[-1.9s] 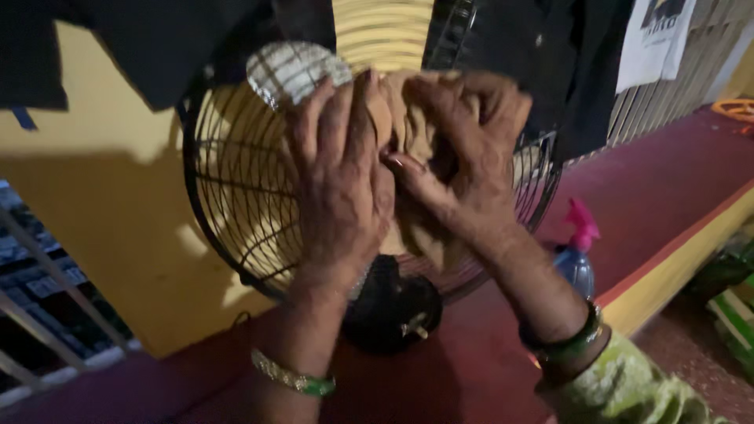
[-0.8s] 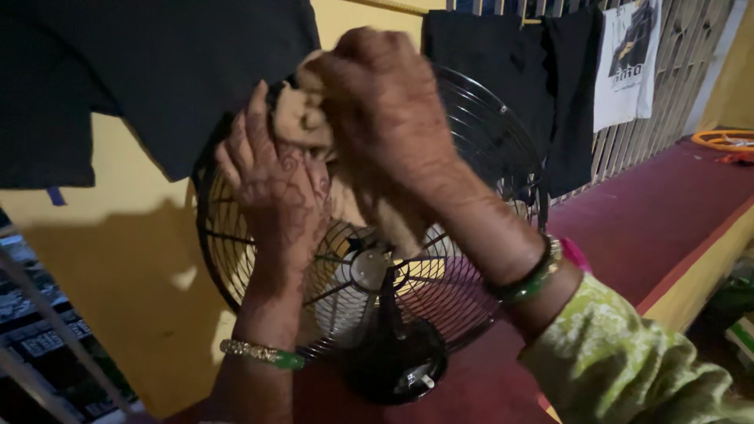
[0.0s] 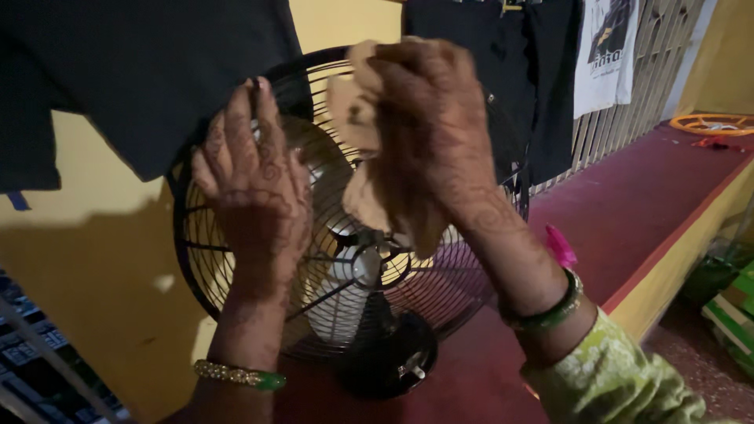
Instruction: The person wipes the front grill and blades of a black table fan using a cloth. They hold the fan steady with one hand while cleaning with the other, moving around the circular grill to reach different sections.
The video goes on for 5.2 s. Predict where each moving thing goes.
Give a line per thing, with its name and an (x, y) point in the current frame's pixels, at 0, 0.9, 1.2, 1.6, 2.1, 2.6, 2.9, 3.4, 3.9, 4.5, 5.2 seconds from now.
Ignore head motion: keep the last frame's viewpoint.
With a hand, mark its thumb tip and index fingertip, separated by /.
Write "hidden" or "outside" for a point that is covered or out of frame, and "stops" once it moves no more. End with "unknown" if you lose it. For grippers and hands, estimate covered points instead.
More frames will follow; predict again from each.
tan cleaning cloth: (375, 147) (380, 147) (355, 157) (360, 160) (377, 186) (377, 184) (378, 182) (377, 168) (371, 156) (331, 161) (377, 163)
black table fan: (356, 230) (351, 232) (350, 238) (341, 239) (335, 240) (309, 250) (316, 246) (328, 245) (325, 234) (331, 242) (324, 245)
left hand: (295, 145)/(261, 87) (322, 149)/(250, 69) (296, 134)/(230, 67) (273, 128)/(207, 58) (270, 131)/(210, 61) (292, 156)/(230, 98) (293, 160)/(237, 105) (293, 162)/(253, 86) (299, 176)/(241, 110) (296, 183)/(243, 114) (307, 189)/(243, 121)
right hand: (388, 94)/(370, 57) (392, 115)/(376, 63) (377, 128)/(346, 83) (386, 141)/(357, 84) (397, 167)/(379, 121) (398, 174)/(385, 127) (394, 163)/(387, 118) (385, 140)/(380, 97) (384, 117)/(373, 74) (344, 147)/(321, 102) (367, 133)/(374, 82)

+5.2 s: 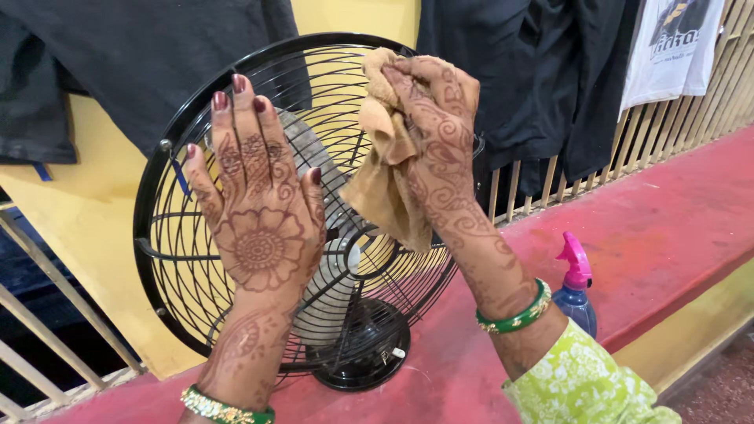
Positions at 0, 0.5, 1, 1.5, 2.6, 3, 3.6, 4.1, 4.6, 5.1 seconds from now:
tan cleaning cloth: (386, 147) (392, 150) (371, 145) (363, 136) (328, 140) (325, 151) (328, 146) stops
left hand: (316, 169)/(257, 100) (286, 162)/(233, 90) (295, 169)/(245, 93) (299, 170)/(252, 91) (290, 163)/(240, 86) (288, 161)/(247, 91) (284, 171)/(241, 97) (311, 163)/(245, 92) stops
right hand: (378, 116)/(386, 63) (391, 112)/(390, 64) (370, 109)/(376, 61) (371, 104)/(364, 62) (330, 136)/(311, 83) (319, 140)/(300, 103) (341, 125)/(311, 85) (340, 125)/(314, 83) (344, 126)/(316, 85) (348, 130)/(320, 85)

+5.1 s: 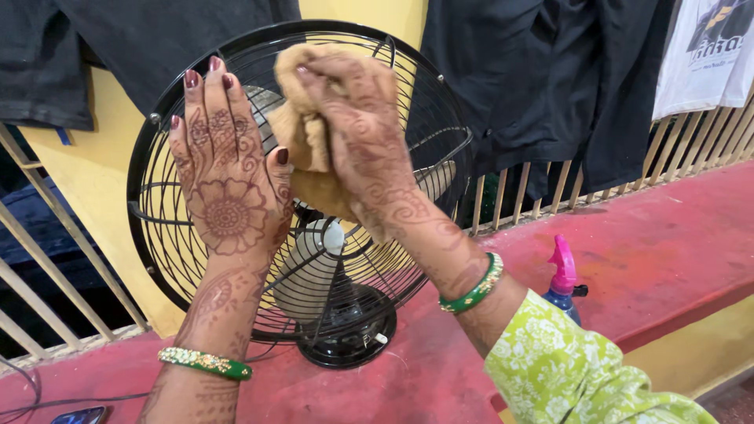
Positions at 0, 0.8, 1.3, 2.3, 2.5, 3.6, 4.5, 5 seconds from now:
tan cleaning cloth: (309, 132) (320, 129) (310, 131) (266, 114) (281, 112) (237, 137) (263, 175) (251, 181)
black table fan: (309, 206) (307, 207) (306, 212) (308, 204) (312, 207) (319, 209) (329, 209) (334, 207)
left hand: (286, 142)/(232, 76) (282, 145)/(230, 76) (282, 147)/(229, 76) (312, 143)/(250, 70) (302, 104)/(258, 52) (245, 123)/(188, 86) (271, 172)/(215, 117) (255, 167)/(200, 124)
right hand: (327, 116)/(299, 72) (324, 105)/(312, 66) (318, 90)/(300, 61) (312, 55)/outside (319, 55)/outside (319, 64)/(314, 1) (355, 72)/(345, 22) (320, 61)/(307, 9)

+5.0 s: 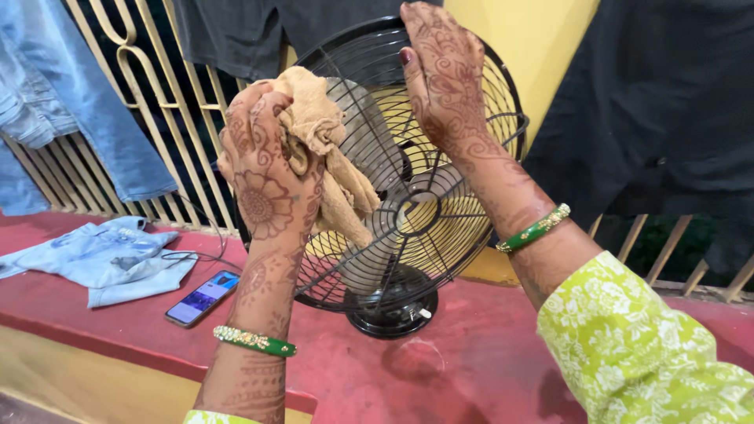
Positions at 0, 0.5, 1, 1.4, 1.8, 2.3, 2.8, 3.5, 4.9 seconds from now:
tan cleaning cloth: (318, 147) (306, 144) (264, 135) (323, 136) (287, 133) (294, 133) (317, 107) (376, 83) (380, 126)
black table fan: (386, 186) (391, 177) (392, 179) (386, 176) (392, 174) (398, 170) (390, 172) (393, 181) (391, 181)
left hand: (325, 138)/(289, 98) (321, 131)/(279, 94) (269, 113)/(233, 81) (313, 127)/(284, 86) (286, 113)/(250, 79) (293, 112)/(251, 74) (311, 81)/(275, 46) (359, 41)/outside (314, 128)/(282, 69)
right hand: (409, 56)/(408, 9) (443, 32)/(439, 14) (385, 35)/(403, 15) (446, 22)/(432, 23) (421, 28)/(416, 16) (420, 27)/(415, 6) (421, 23)/(411, 13) (418, 36)/(418, 4) (374, 125)/(369, 69)

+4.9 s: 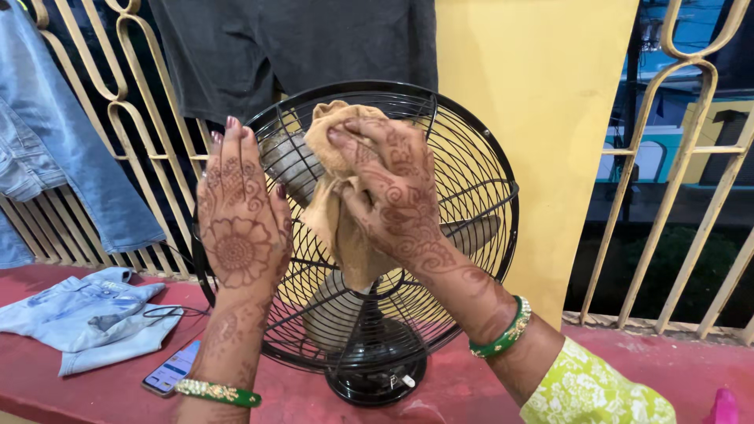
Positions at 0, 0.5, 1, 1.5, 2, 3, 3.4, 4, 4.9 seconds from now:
black table fan: (363, 241) (352, 244) (348, 239) (341, 238) (342, 237) (336, 235) (329, 236) (322, 240) (330, 238)
left hand: (280, 188)/(245, 130) (291, 197)/(259, 140) (296, 200)/(256, 142) (300, 198)/(257, 145) stops
right hand: (343, 186)/(332, 131) (347, 193)/(338, 142) (345, 208)/(326, 151) (339, 197)/(313, 152) (348, 194)/(322, 145) (367, 183)/(351, 129) (353, 184)/(333, 135) (349, 197)/(321, 145) (360, 185)/(340, 138)

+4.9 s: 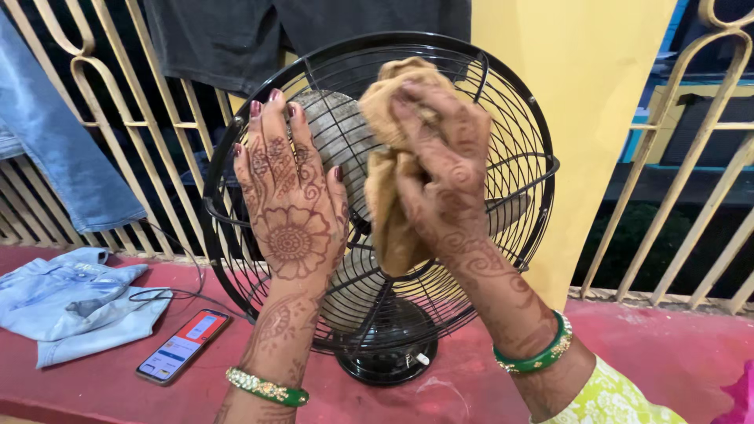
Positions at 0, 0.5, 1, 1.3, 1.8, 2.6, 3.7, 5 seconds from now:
tan cleaning cloth: (395, 163) (413, 162) (402, 159) (412, 157) (393, 158) (411, 159) (407, 192) (446, 284)
left hand: (336, 169)/(294, 105) (341, 175)/(297, 111) (352, 183)/(315, 118) (353, 186)/(316, 122) (354, 183)/(314, 122) (337, 182)/(297, 118) (346, 222)/(309, 156) (352, 310)/(295, 227)
right hand: (404, 153)/(391, 98) (422, 154)/(419, 88) (406, 146)/(403, 83) (428, 144)/(414, 80) (399, 142)/(386, 95) (423, 149)/(412, 85) (416, 189)/(403, 127) (467, 273)/(444, 207)

